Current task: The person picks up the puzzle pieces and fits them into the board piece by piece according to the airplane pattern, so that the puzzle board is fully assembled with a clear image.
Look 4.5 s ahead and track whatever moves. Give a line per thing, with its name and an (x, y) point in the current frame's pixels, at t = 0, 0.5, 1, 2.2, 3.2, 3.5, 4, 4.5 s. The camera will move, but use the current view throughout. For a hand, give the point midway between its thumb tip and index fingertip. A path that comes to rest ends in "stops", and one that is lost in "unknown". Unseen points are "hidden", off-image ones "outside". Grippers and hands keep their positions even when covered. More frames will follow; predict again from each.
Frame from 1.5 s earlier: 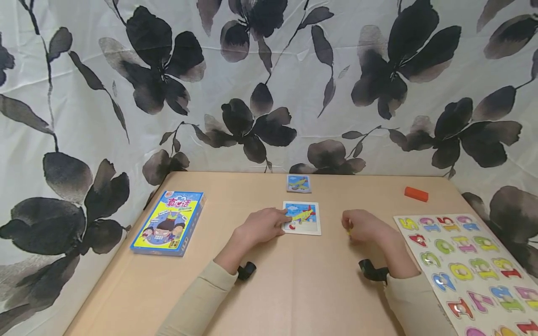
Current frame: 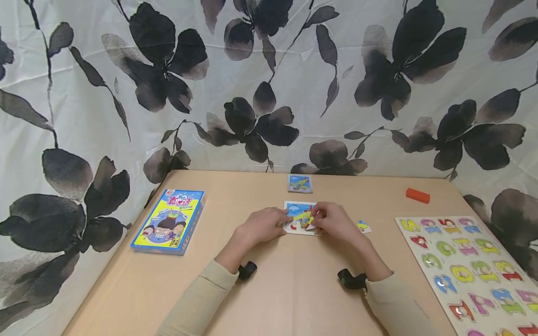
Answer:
yellow, blue and white puzzle piece: (364, 226) (364, 226) (364, 226) hidden (352, 225) (352, 227) (337, 221) (316, 220)
right hand: (312, 220) (301, 223) (302, 227) (336, 218) (351, 230) (351, 230) (339, 221) (316, 219)

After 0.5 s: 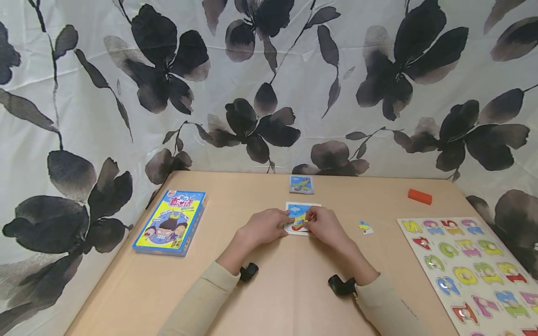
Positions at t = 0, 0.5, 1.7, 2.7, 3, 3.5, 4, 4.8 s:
yellow, blue and white puzzle piece: (366, 227) (366, 227) hidden (354, 226) (354, 228) (339, 222) (318, 221) (311, 224)
right hand: (303, 224) (304, 228) (338, 219) (353, 231) (353, 232) (341, 222) (317, 220) (312, 226)

